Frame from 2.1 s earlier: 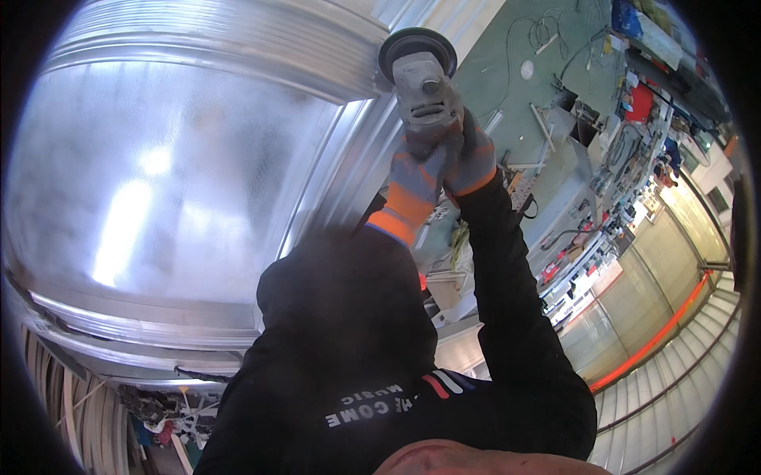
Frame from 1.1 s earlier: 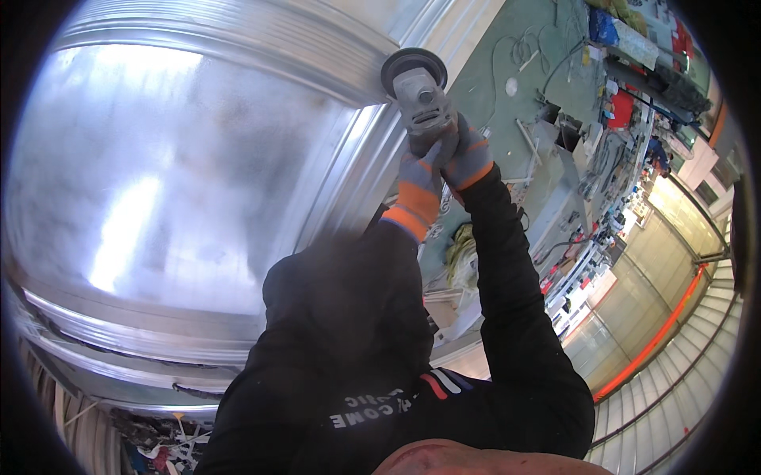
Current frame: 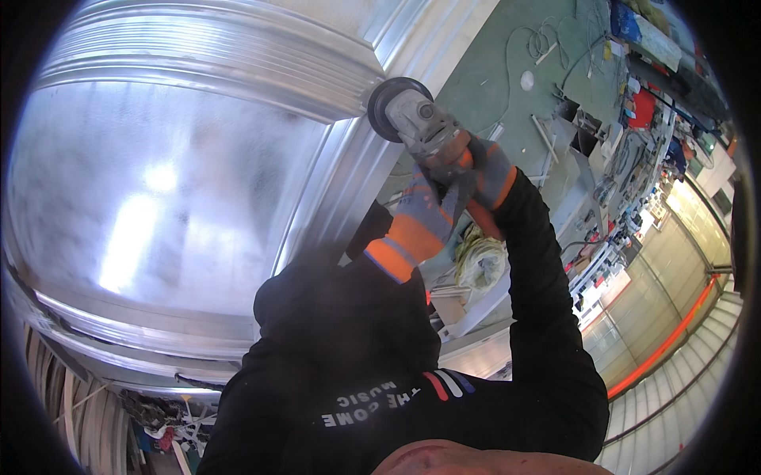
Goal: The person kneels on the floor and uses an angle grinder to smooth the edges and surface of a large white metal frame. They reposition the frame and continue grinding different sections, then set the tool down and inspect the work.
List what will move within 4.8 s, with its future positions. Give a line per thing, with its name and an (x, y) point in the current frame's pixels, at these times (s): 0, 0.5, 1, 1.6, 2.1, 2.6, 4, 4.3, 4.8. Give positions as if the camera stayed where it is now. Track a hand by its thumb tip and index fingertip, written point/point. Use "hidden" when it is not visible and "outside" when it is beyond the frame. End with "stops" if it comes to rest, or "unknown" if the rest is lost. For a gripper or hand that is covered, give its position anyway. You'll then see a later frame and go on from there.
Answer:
orange and grey angle grinder: (435, 142) (454, 163) (374, 163) (377, 163) (416, 174) (484, 239) (509, 259) (540, 277) (610, 322)
grey grinder power cord: (505, 101) (505, 101) (505, 101) (505, 101) (505, 101) hidden hidden hidden (606, 349)
left hand: (466, 196)/(445, 165) (469, 210)/(444, 175) (400, 213)/(406, 187) (413, 190)/(401, 172) (437, 210)/(429, 200) (276, 302)/(277, 286) (345, 350)/(325, 337) (506, 334)/(476, 302) (632, 400)/(653, 374)
right hand: (441, 173)/(440, 138) (451, 198)/(450, 168) (371, 195)/(366, 170) (382, 196)/(376, 172) (413, 201)/(407, 174) (478, 256)/(476, 244) (501, 266)/(503, 255) (558, 268)/(553, 257) (620, 325)/(622, 308)

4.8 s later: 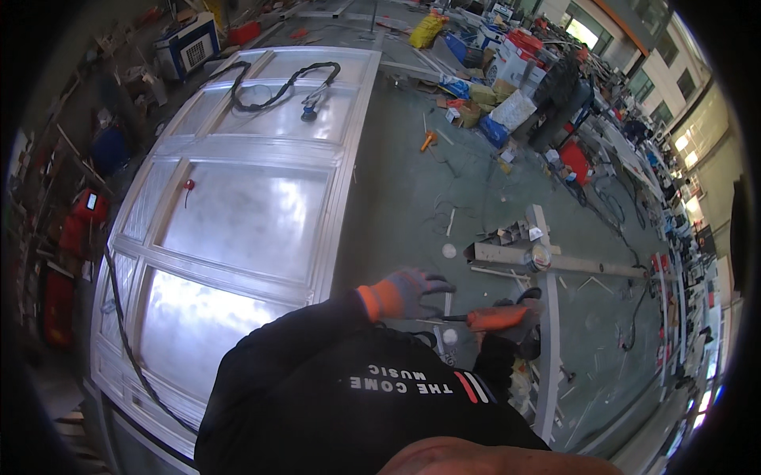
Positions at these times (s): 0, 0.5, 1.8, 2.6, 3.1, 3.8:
orange and grey angle grinder: (504, 317) (453, 312) (483, 314) (502, 315) (482, 358) (457, 390)
grey grinder power cord: (426, 318) (401, 312) (434, 315) (418, 285) (408, 290) (403, 298)
left hand: (441, 314)/(451, 290) (420, 327)/(429, 305) (437, 317)/(433, 310) (372, 244)/(371, 241) (380, 204)/(384, 197) (418, 178)/(411, 178)
right hand: (517, 310)/(506, 301) (480, 302)/(467, 290) (500, 312)/(491, 307) (513, 316)/(508, 309) (502, 379)/(498, 372) (473, 401)/(466, 391)

